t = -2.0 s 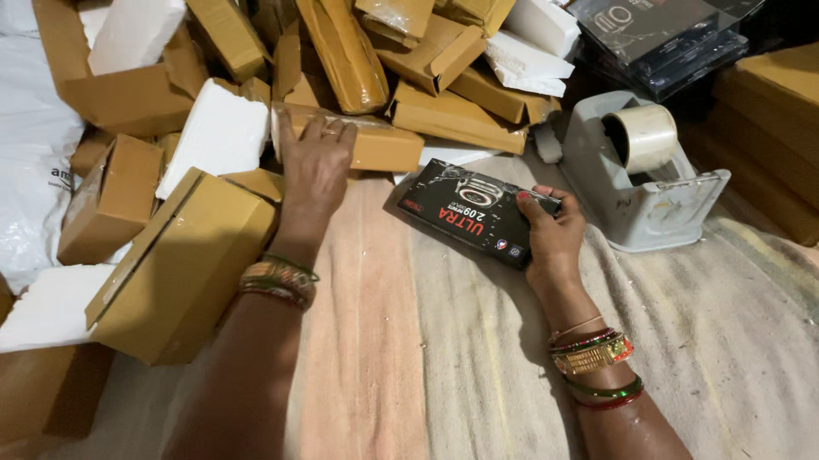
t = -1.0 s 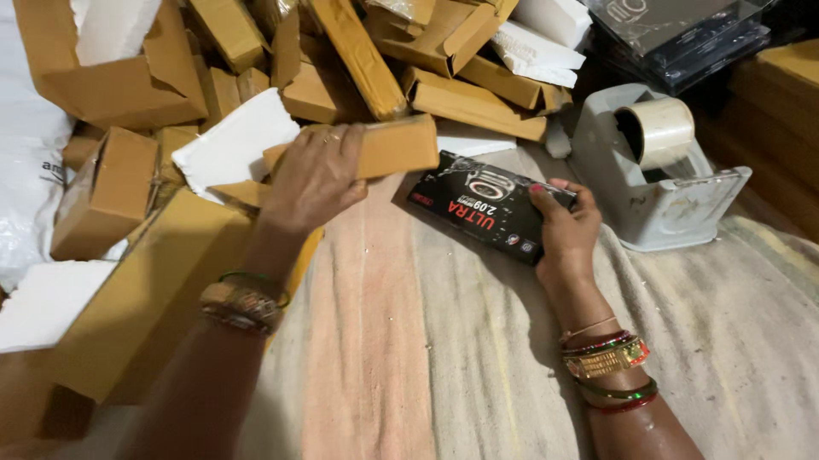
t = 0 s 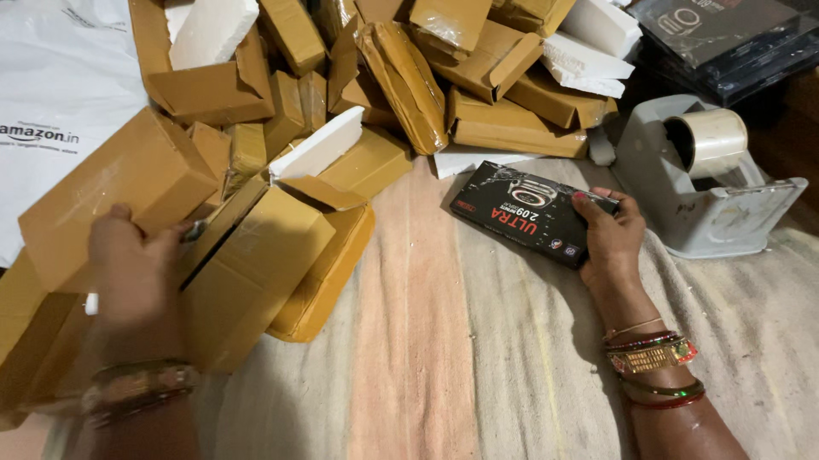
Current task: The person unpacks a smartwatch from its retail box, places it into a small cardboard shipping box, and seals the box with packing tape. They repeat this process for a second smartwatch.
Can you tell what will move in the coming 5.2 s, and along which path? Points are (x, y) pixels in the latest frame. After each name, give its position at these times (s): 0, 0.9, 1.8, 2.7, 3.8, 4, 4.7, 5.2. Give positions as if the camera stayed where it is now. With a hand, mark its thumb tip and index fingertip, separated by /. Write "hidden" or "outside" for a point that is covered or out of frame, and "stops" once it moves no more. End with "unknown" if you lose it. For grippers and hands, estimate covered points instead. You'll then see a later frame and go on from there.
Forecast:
black ULTRA smartwatch box: (527, 212) (527, 209) (592, 173) (636, 288) (438, 275) (450, 285) (454, 288) (460, 287)
small yellow-tan shipping box: (250, 275) (243, 292) (463, 315) (433, 312) (397, 320) (409, 322) (418, 311) (426, 308)
left hand: (139, 212)/(134, 212) (279, 282)/(245, 221) (452, 262)/(443, 257) (471, 329)/(426, 254) (393, 307)/(357, 244) (393, 303)/(388, 233) (422, 323)/(428, 229) (415, 322)/(425, 235)
right hand: (579, 197)/(594, 189) (576, 190)/(591, 184) (657, 195)/(682, 191) (699, 211)/(738, 174) (477, 231)/(464, 191) (506, 246)/(470, 173) (512, 259)/(488, 203) (538, 266)/(501, 158)

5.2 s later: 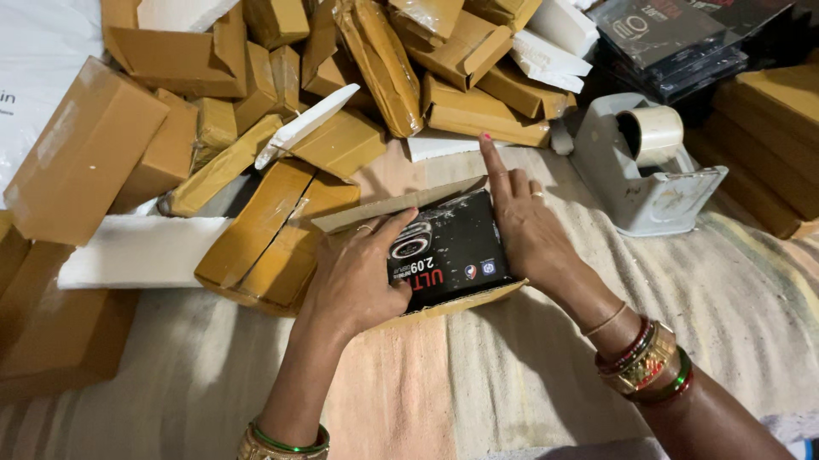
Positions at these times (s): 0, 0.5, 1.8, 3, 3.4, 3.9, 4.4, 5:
black ULTRA smartwatch box: (445, 249) (453, 243) (450, 245) (488, 231) (483, 226) (483, 226) hidden hidden
small yellow-tan shipping box: (422, 258) (429, 257) (439, 263) (465, 233) (464, 232) (460, 239) (462, 246) (463, 245)
left hand: (401, 283)/(412, 202) (401, 288)/(417, 200) (407, 249)/(400, 234) (477, 270)/(433, 169) (469, 270)/(428, 166) (454, 234)/(429, 178) (415, 228)/(397, 196) (412, 238)/(411, 229)
right hand: (510, 238)/(484, 134) (524, 225)/(519, 158) (511, 235)/(517, 228) (521, 232)/(530, 171) (537, 222)/(546, 172) (549, 224)/(508, 222) (517, 224)/(545, 164) (525, 216)/(508, 208)

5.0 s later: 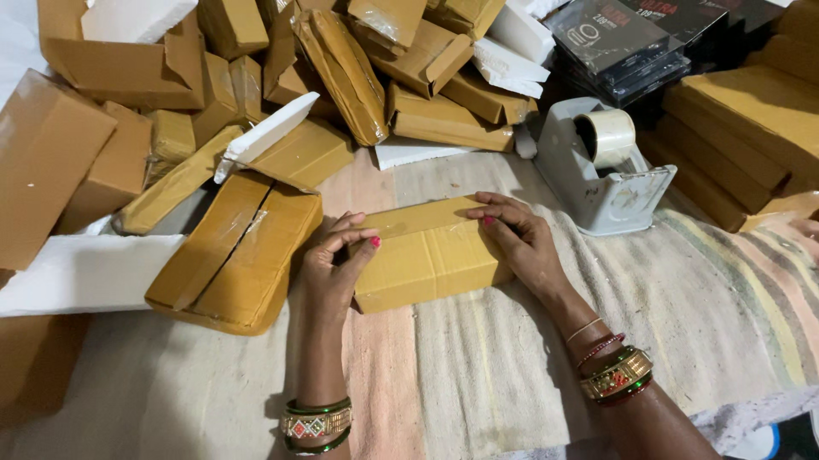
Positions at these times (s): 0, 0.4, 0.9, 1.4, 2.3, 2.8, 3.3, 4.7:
strip of clear packing tape: hidden hidden hidden (629, 153) (642, 185) (426, 230) (428, 219) hidden
left hand: (375, 247)/(374, 238) (383, 250)/(385, 239) (484, 281)/(441, 227) (475, 277)/(438, 222) (481, 279)/(425, 234) (488, 279)/(416, 228) (475, 286)/(419, 230) (417, 270)/(382, 225)
right hand: (486, 221)/(469, 213) (484, 234)/(462, 221) (551, 185)/(545, 176) (643, 144)/(634, 145) (657, 207)/(661, 202) (433, 232)/(438, 220) (440, 212)/(450, 190) (381, 225)/(390, 193)

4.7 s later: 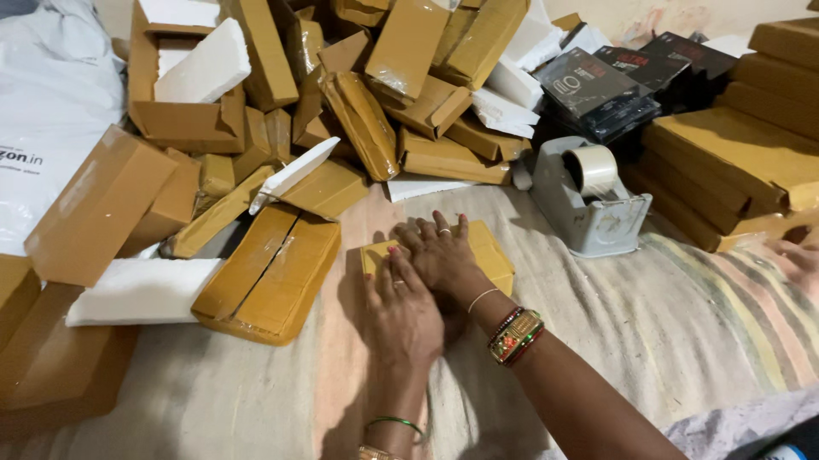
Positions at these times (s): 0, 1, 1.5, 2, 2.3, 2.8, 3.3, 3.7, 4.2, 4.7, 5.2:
small yellow-tan shipping box: (438, 266) (434, 270) (433, 224) (441, 256) (448, 253) (439, 259) (448, 254) (470, 217) (747, 126) (703, 126) (703, 126)
left hand: (424, 290)/(394, 251) (392, 267)/(373, 261) (395, 258)/(354, 220) (423, 289)/(408, 257) (426, 289)/(410, 258) (428, 304)/(401, 259) (419, 296)/(385, 254) (414, 296)/(380, 253) (411, 296)/(391, 268) (410, 298)/(396, 276) (410, 295)/(402, 281)
right hand: (393, 252)/(400, 225) (448, 235)/(489, 217) (497, 186)/(497, 175) (445, 275)/(433, 247) (424, 272)/(418, 247) (475, 241)/(471, 228) (465, 293)/(464, 241) (489, 232)/(448, 204) (699, 168)/(688, 137) (488, 230)/(483, 206) (548, 131)/(574, 80)

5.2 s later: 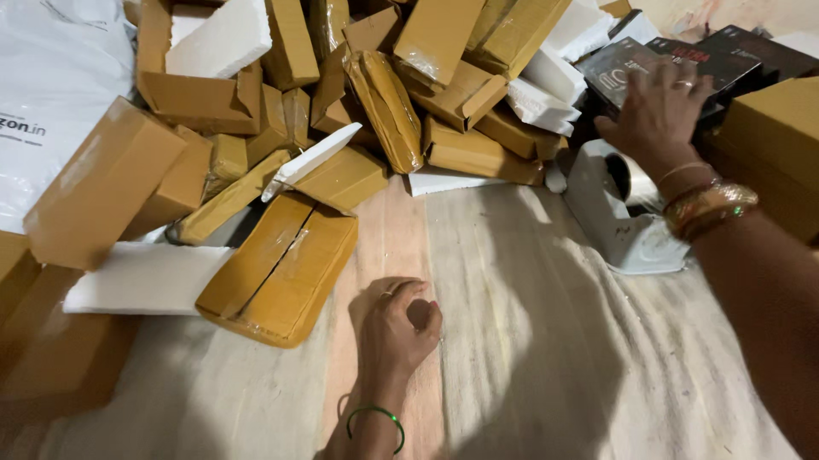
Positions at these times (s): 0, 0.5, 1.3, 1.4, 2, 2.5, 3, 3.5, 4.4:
orange-brown taped shipping box: (279, 267) (279, 267) (279, 267) (279, 267) (279, 267) (279, 267) (279, 267) (403, 280) (440, 248)
black ULTRA smartwatch box: (630, 74) (638, 82) (460, 250) (456, 252) (484, 273) (471, 264) (577, 184) (618, 185) (617, 175)
left hand: (430, 305)/(422, 288) (429, 304)/(422, 286) (430, 304)/(419, 280) (428, 305)/(418, 281) (425, 306)/(419, 294) (397, 294)/(394, 285) (302, 272)/(237, 222) (380, 272)/(371, 236) (467, 294)/(454, 259)
right hand: (596, 129)/(632, 72) (608, 114)/(661, 61) (535, 205)/(542, 216) (507, 238)/(513, 202) (515, 223)/(531, 205) (494, 305)/(486, 235) (591, 202)/(539, 191) (652, 199)/(568, 169) (637, 189)/(620, 183)

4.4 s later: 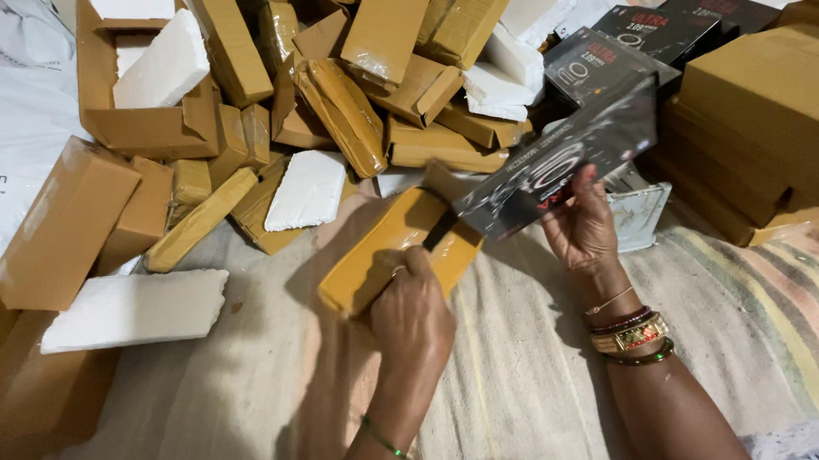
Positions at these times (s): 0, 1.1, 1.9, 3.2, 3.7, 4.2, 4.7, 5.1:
orange-brown taped shipping box: (401, 252) (418, 259) (413, 264) (401, 254) (398, 252) (403, 256) (398, 257) (391, 261)
black ULTRA smartwatch box: (561, 160) (468, 184) (451, 205) (402, 250) (411, 247) (400, 239) stops
left hand: (434, 295)/(417, 261) (430, 285)/(396, 244) (415, 292)/(390, 254) (338, 270)/(327, 223) (383, 270)/(375, 251) (375, 295)/(368, 279) (372, 299)/(380, 302) (365, 292)/(357, 264)
right hand: (592, 168)/(575, 164) (479, 180)/(486, 159) (484, 177)/(522, 133) (462, 218)/(465, 218) (454, 233)/(453, 237) (479, 181)/(482, 192) (454, 205)/(455, 185) (449, 228)/(457, 227)

